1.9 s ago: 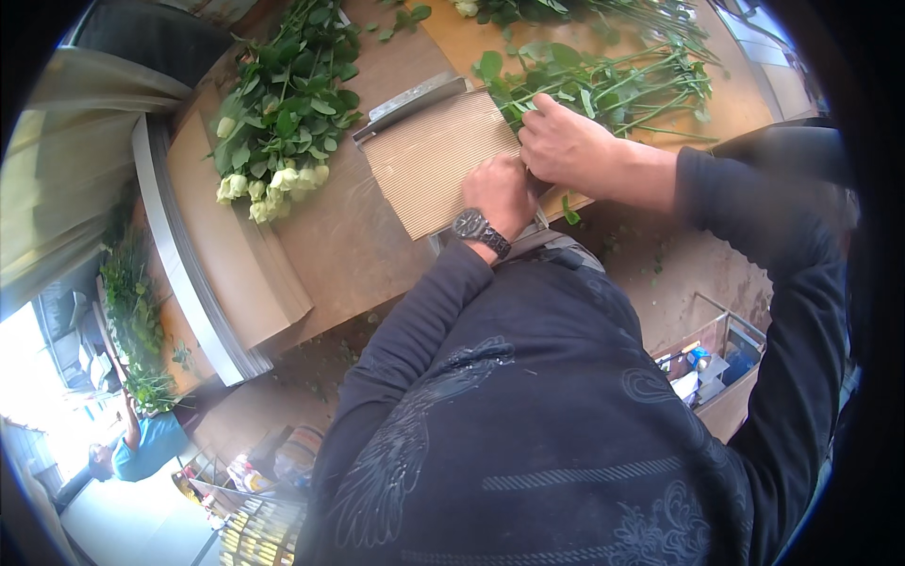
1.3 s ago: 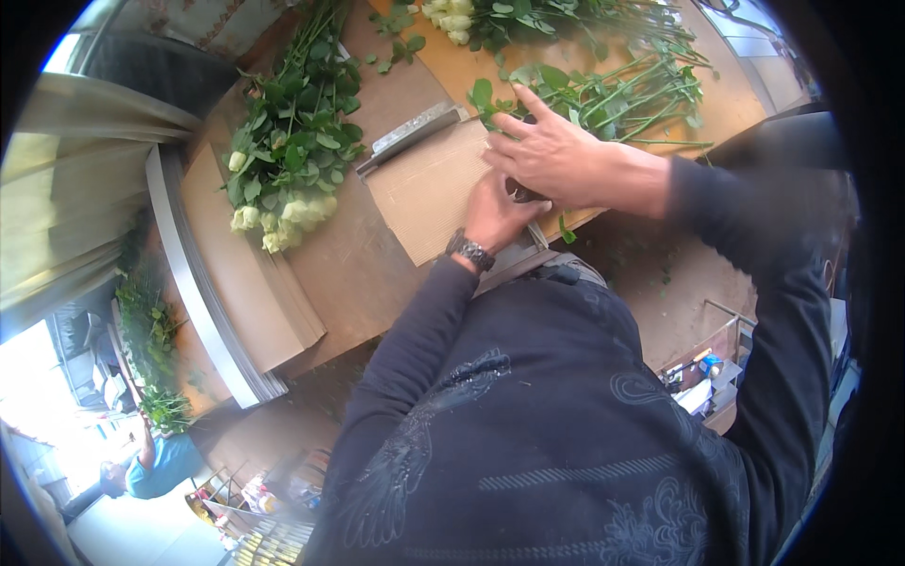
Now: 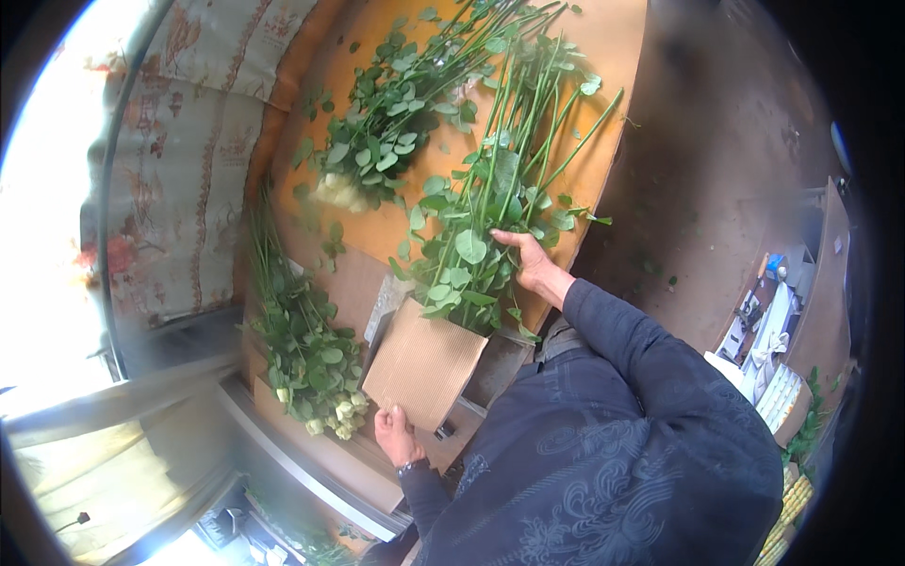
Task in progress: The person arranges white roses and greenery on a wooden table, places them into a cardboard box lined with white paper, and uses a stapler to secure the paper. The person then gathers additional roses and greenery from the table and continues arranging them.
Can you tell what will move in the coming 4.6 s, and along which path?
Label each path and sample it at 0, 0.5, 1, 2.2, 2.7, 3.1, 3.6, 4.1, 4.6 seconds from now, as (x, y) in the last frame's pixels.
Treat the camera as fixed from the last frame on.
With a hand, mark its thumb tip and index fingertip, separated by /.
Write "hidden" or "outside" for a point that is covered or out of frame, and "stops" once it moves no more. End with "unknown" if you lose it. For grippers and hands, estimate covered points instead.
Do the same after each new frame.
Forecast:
rose bouquet wrapped in corrugated cardboard: (460, 283) (432, 303) (577, 388) hidden (807, 433) (809, 425) (801, 462) (795, 450) hidden
left hand: (393, 406)/(388, 405) (355, 475)/(344, 473) (373, 452)/(361, 429) (808, 433)/(804, 431) (814, 417)/(809, 413) (817, 411)/(811, 405) (808, 392)/(801, 392) (530, 388)/(530, 381) (473, 396)/(471, 393)
right hand: (493, 232)/(486, 229) (500, 278)/(477, 254) (644, 426)/(655, 382) unknown

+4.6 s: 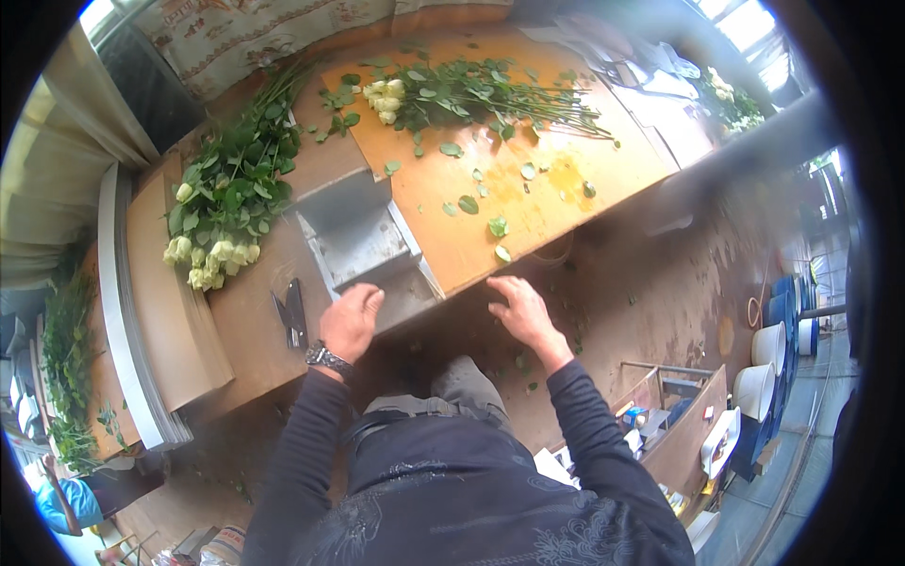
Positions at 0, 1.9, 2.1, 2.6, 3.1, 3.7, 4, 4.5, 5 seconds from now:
small bunch of white roses: (460, 96) (352, 92) (385, 109) (500, 188) (566, 235) (447, 92) stops
left hand: (379, 297)/(372, 298) (389, 348)/(379, 341) (385, 344)/(375, 337) (378, 330)/(372, 333) (380, 322)/(376, 324) (381, 329)/(374, 334) (386, 326)/(381, 332) (240, 351)/(236, 353) (259, 308)/(247, 300)
right hand: (495, 307)/(494, 279) (360, 82)/(340, 71) (389, 102)/(369, 93) (509, 187)/(491, 174) (581, 242)/(574, 226) (463, 91)/(450, 71) (464, 99)/(451, 74) (508, 221)/(496, 188) (481, 247)/(464, 215)

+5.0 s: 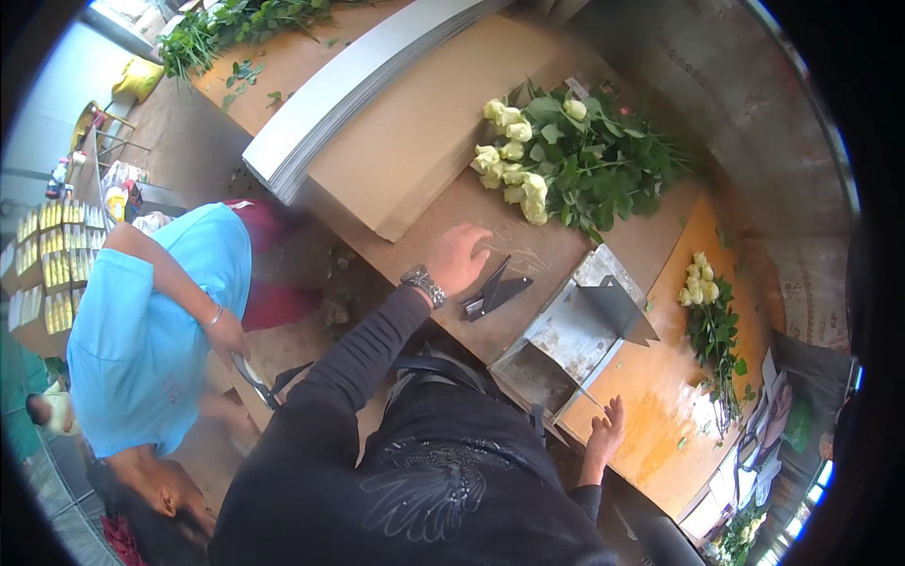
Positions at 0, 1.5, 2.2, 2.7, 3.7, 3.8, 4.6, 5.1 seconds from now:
large leafy bunch of white roses: (580, 156) (603, 167) (599, 196) (595, 184) stops
small staple box with red flap: hidden (485, 164) (485, 164) (492, 162) (505, 159) (501, 151) (290, 78) (275, 84)
left hand: (487, 251)/(487, 230) (592, 138)/(565, 125) (599, 156)/(582, 162) (505, 163)/(504, 155) (495, 184)/(501, 170) (488, 176)/(493, 163) (296, 78)/(280, 80) (265, 82)/(281, 78)
right hand: (596, 422)/(618, 397) (568, 434)/(568, 424) (586, 415)/(583, 415) (586, 421)/(584, 418) (580, 413)/(576, 412) (580, 420)/(576, 418) stops

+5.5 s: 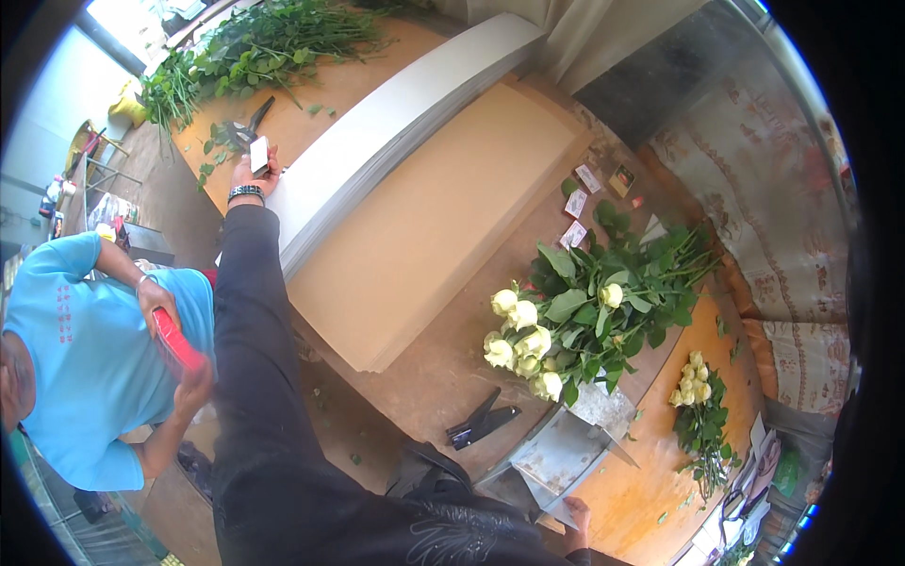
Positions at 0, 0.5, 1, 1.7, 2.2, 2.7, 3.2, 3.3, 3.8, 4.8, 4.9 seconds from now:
small staple box with red flap: (259, 156) (265, 159) (260, 145) (263, 147) (525, 224) (476, 176) (422, 130) (361, 113) (332, 173) (464, 403) (471, 424)
small white and red staple box: (573, 236) (573, 236) (573, 236) (573, 236) (573, 236) (571, 199) (440, 166) (409, 161) (268, 151) stops
left hand: (244, 155)/(266, 147) (261, 161)/(271, 151) (245, 144)/(253, 146) (253, 148)/(259, 148) (519, 203)/(525, 203) (580, 233)/(565, 220) (420, 110)/(392, 119) (354, 102)/(326, 110) (316, 148)/(339, 160) (434, 363)/(492, 392) (439, 397)/(496, 416)
right hand: (563, 504)/(562, 501) (563, 500)/(560, 498) (561, 501)/(560, 498) (560, 499)/(558, 497) (558, 502)/(557, 497) (554, 505)/(551, 500) (554, 500)/(554, 496) (555, 499)/(554, 496) (560, 497)/(557, 494) (570, 523)/(576, 513) (596, 525)/(604, 517)

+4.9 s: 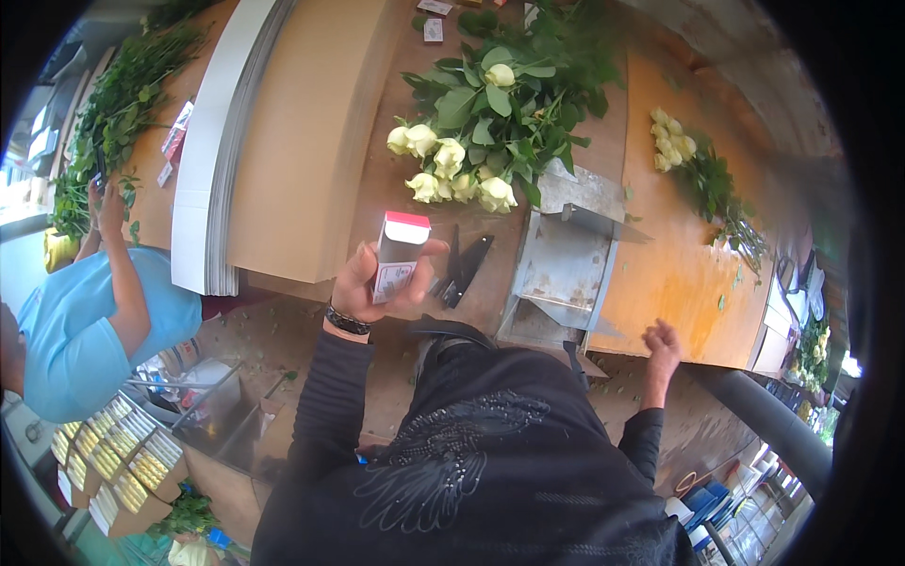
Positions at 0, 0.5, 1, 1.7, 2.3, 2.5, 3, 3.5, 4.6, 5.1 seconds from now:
small staple box with red flap: (399, 258) (492, 347) (459, 404) (405, 433) (409, 327) hidden hidden hidden hidden hidden
plastic-wrapped pack of red staple boxes: hidden hidden hidden hidden hidden hidden hidden hidden (452, 117) (429, 93)
strip of metal staples: hidden hidden (432, 286) (432, 286) (432, 286) (432, 286) (423, 257) (381, 143) (378, 134) (378, 134)
left hand: (352, 249)/(440, 244) (439, 344)/(498, 338) (417, 412)/(477, 403) (402, 410)/(443, 392) (393, 310)/(372, 297) (417, 285)/(409, 271) (416, 249)/(414, 246) (383, 145)/(377, 142) (447, 140)/(423, 113) (436, 105)/(424, 92)
right hand: (653, 331)/(657, 319) (518, 370)/(537, 305) (478, 414)/(480, 401) (440, 426)/(417, 420) (510, 391)/(503, 376) (516, 387)/(509, 372) (529, 371)/(527, 355) (493, 321)/(490, 301) (454, 79)/(471, 74) (430, 81)/(451, 82)

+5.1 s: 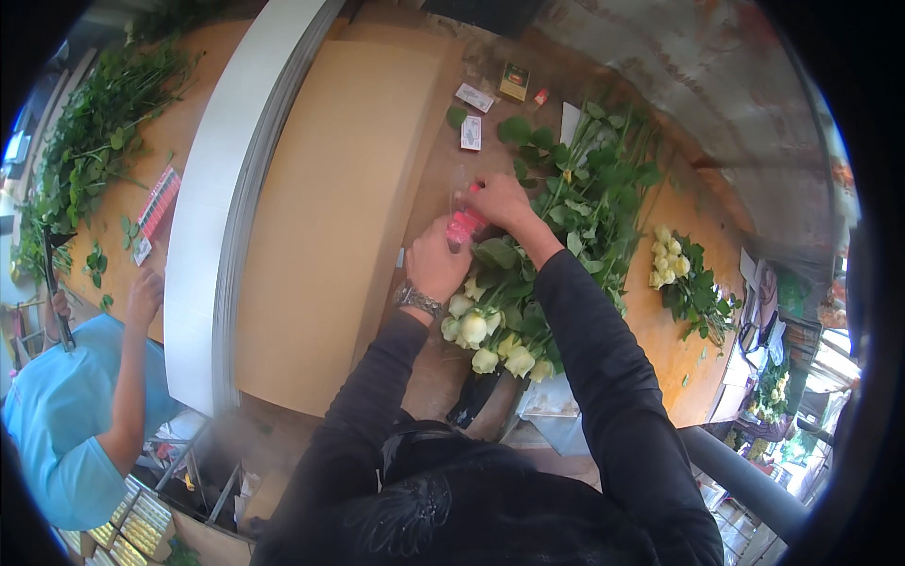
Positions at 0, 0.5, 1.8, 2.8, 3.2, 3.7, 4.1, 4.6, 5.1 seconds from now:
large leafy bunch of white roses: (566, 241) (566, 241) (545, 256) (549, 255) (549, 255) (549, 255) (549, 255) (549, 255) (549, 266)
plastic-wrapped pack of red staple boxes: (464, 222) (455, 103) stops
strip of metal staples: (400, 258) (400, 258) (400, 258) (400, 258) (405, 258) (411, 251) (425, 184) stops
strip of metal staples: hidden (437, 285) (417, 304) (412, 308) (410, 310) (411, 297) (424, 207) stops
left hand: (468, 236)/(454, 214) (454, 165)/(428, 132) (420, 312)/(416, 293) (455, 311)/(451, 288) (419, 318)/(410, 297) (421, 304)/(410, 284) (443, 244)/(411, 214) (464, 292)/(463, 276) (464, 276)/(466, 261)
right hand: (457, 194)/(476, 192) (454, 126)/(471, 84) (468, 280)/(464, 262) (426, 258)/(423, 242) (418, 263)/(419, 256) (417, 256)/(427, 218) (455, 219)/(465, 186) (470, 201)/(469, 176) (593, 294)/(612, 285)

